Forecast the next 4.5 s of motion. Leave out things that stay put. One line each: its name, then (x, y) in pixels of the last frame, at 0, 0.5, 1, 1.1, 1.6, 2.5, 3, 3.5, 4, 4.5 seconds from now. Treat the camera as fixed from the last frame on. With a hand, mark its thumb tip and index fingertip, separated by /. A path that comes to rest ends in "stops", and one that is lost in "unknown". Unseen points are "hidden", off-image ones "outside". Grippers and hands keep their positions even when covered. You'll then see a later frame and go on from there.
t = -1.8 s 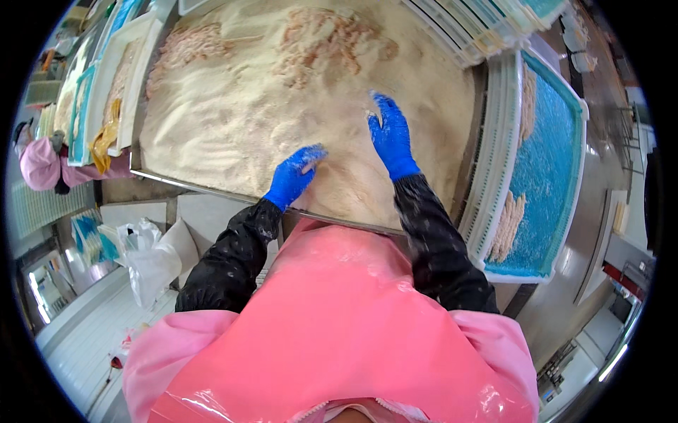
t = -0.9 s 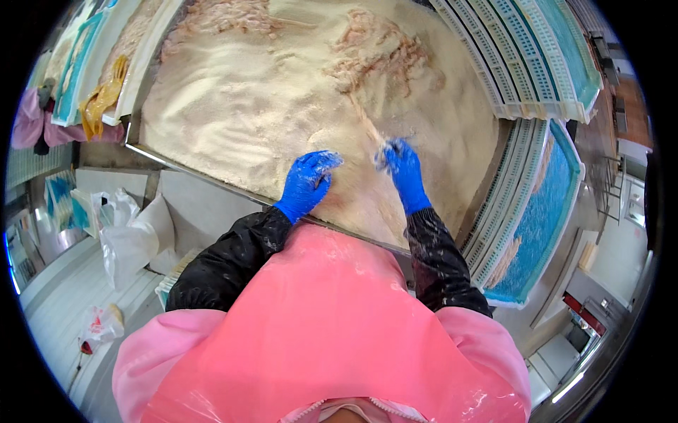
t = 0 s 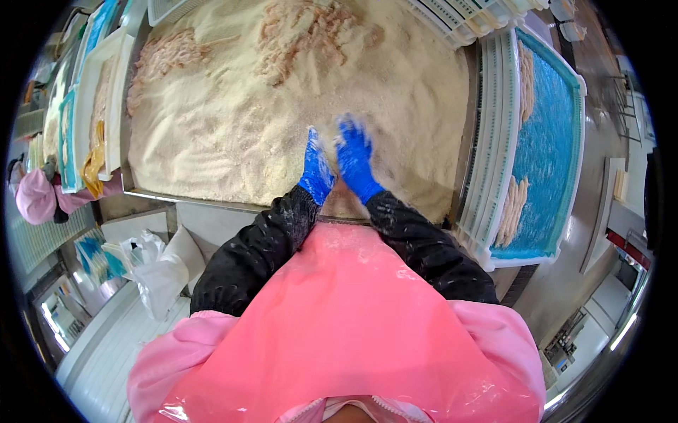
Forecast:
breaded chicken strip: (331, 135) (341, 152) (489, 202) (533, 210) (520, 210) stops
breaded chicken strip: hidden hidden hidden hidden hidden hidden hidden (289, 71) (314, 135) (332, 132)
left hand: (310, 127)/(338, 122) (319, 135)/(352, 139) (318, 142)/(341, 149) (319, 141)/(339, 148) (317, 140)/(335, 146) (268, 145)/(258, 127) (266, 159)/(266, 147) (239, 151)/(240, 139) (261, 141)/(258, 125) (281, 115)/(312, 110)
right hand: (332, 146)/(339, 119) (342, 154)/(350, 135) (500, 212)/(491, 199) (532, 220)/(530, 208) (531, 205)/(534, 189) (348, 137)/(338, 122) (290, 120)/(287, 105) (295, 78)/(298, 75) (340, 133)/(344, 128) (296, 138)/(301, 115)

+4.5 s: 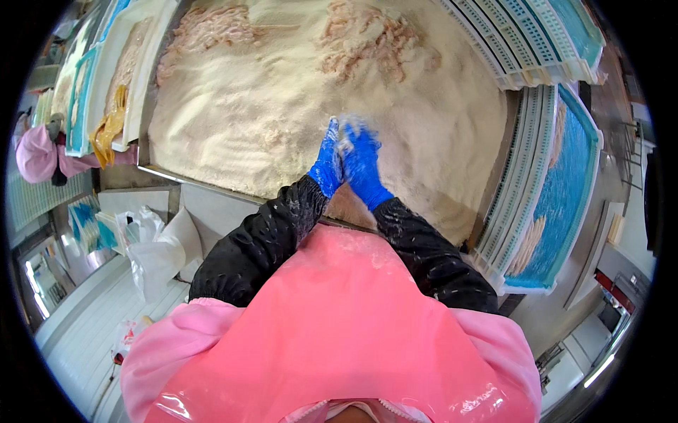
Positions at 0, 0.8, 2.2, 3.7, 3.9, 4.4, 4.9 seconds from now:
breaded chicken strip: (378, 146) (418, 150) hidden hidden hidden hidden hidden
breaded chicken strip: hidden hidden hidden (310, 154) (327, 150) (318, 147) (410, 166)
left hand: (332, 119)/(361, 120) (376, 158)/(376, 139) (362, 168)/(376, 158) (299, 141)/(300, 117) (313, 138)/(325, 114) (323, 138)/(322, 117) (317, 146)/(327, 131)
right hand: (338, 144)/(346, 122) (420, 155)/(412, 149) (528, 244)/(534, 226) (325, 163)/(332, 156) (332, 154)/(344, 118) (310, 144)/(318, 112) (324, 144)/(329, 111)

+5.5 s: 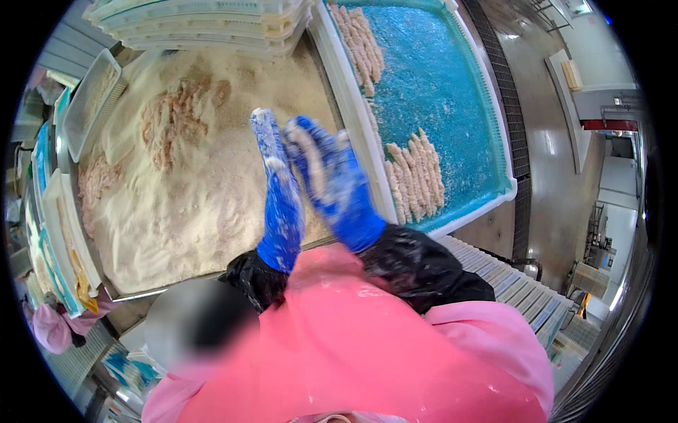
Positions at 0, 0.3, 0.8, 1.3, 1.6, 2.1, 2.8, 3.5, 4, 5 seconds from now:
breaded chicken strip: (311, 159) (392, 112) hidden hidden hidden hidden hidden hidden (373, 104) hidden
breaded chicken strip: hidden hidden hidden hidden hidden (202, 150) (212, 179) (241, 201) (402, 144) (422, 161)
left hand: (264, 174)/(265, 142) (280, 171)/(256, 142) (281, 232)/(264, 199) (201, 229)/(197, 215) (200, 224)/(196, 211) (199, 223)/(196, 211) (200, 188)/(208, 176) (212, 209)/(233, 196) (211, 204)/(234, 202) (245, 215)/(239, 201)
right hand: (345, 135)/(307, 121) (413, 99)/(385, 86) (395, 96)/(382, 70) (226, 171)/(219, 156) (214, 131)/(222, 120) (205, 167)/(210, 161) (223, 187)/(226, 163) (242, 207)/(241, 194) (413, 156)/(405, 147) (415, 144)/(402, 120)

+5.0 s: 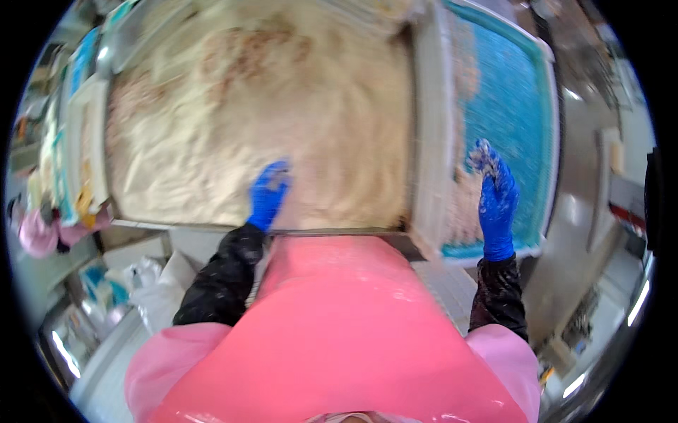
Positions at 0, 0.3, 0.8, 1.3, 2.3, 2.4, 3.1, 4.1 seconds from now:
breaded chicken strip: hidden hidden hidden (244, 89) hidden hidden (335, 166) (497, 201)
left hand: (285, 178)/(283, 162) (261, 182)/(269, 164) (240, 159)/(239, 143) (245, 166)/(245, 150) (266, 161)/(283, 153) (269, 160)/(288, 152) (269, 169)/(285, 167) (286, 195)/(293, 172)
right hand: (482, 172)/(479, 146) (298, 100)/(296, 82) (251, 66)/(245, 56) (245, 96)/(245, 90) (269, 178)/(267, 148) (262, 182)/(259, 152) (335, 180)/(328, 173) (509, 227)/(504, 217)

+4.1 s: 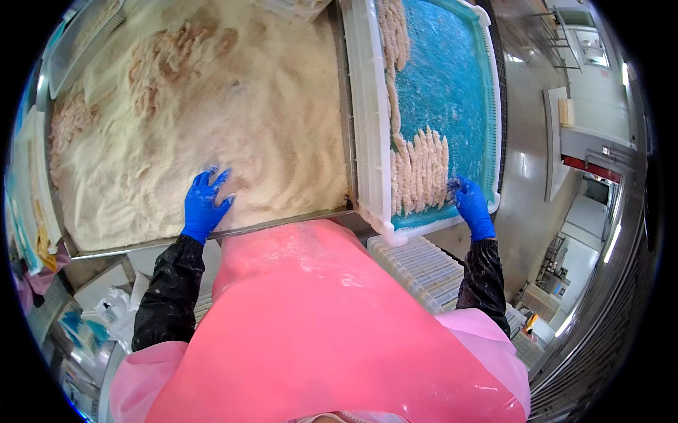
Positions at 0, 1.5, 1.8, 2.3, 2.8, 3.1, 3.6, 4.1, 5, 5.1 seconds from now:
breaded chicken strip: hidden (207, 145) (216, 172) (230, 167) (230, 165) (233, 165) (215, 157) (208, 173) (196, 179) (199, 178)
left hand: (227, 195)/(229, 170) (172, 192)/(171, 179) (179, 193)/(177, 175) (187, 187)/(186, 171) (200, 170)/(201, 153) (208, 172)/(192, 155) (201, 154)/(215, 140) (185, 156)/(204, 149) (169, 165)/(179, 143) (173, 159)/(183, 137)
right hand: (460, 189)/(453, 181) (225, 155)/(212, 148) (239, 155)/(231, 147) (249, 165)/(249, 158) (262, 182)/(250, 173) (253, 165)/(250, 152) (217, 167)/(213, 148) (222, 111)/(212, 97) (215, 184)/(208, 171) (213, 192)/(208, 178)

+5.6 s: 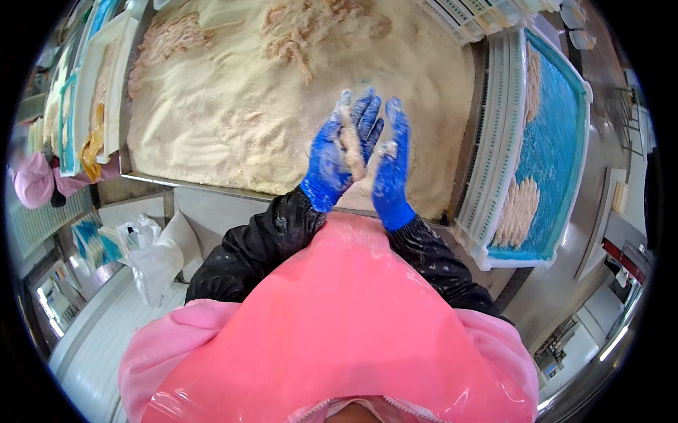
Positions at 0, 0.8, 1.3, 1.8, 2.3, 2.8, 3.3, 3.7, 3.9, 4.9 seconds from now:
breaded chicken strip: (352, 144) (249, 148) (249, 140) (276, 128) (356, 106) (452, 128) (547, 216) (533, 214) stops
left hand: (341, 114)/(357, 93) (228, 139)/(241, 115) (223, 129)/(232, 110) (260, 107)/(256, 83) (350, 117)/(349, 87) (453, 142)/(451, 104) (503, 159)/(490, 117) (391, 183)/(397, 146) (339, 168)/(348, 137) (258, 121)/(260, 102)
right hand: (377, 144)/(372, 116) (268, 117)/(262, 110) (262, 147)/(261, 133) (283, 142)/(289, 137) (371, 133)/(367, 91) (473, 163)/(468, 114) (566, 224)/(556, 195) (554, 204)/(554, 180) (500, 146)/(491, 113) (328, 145)/(333, 137)

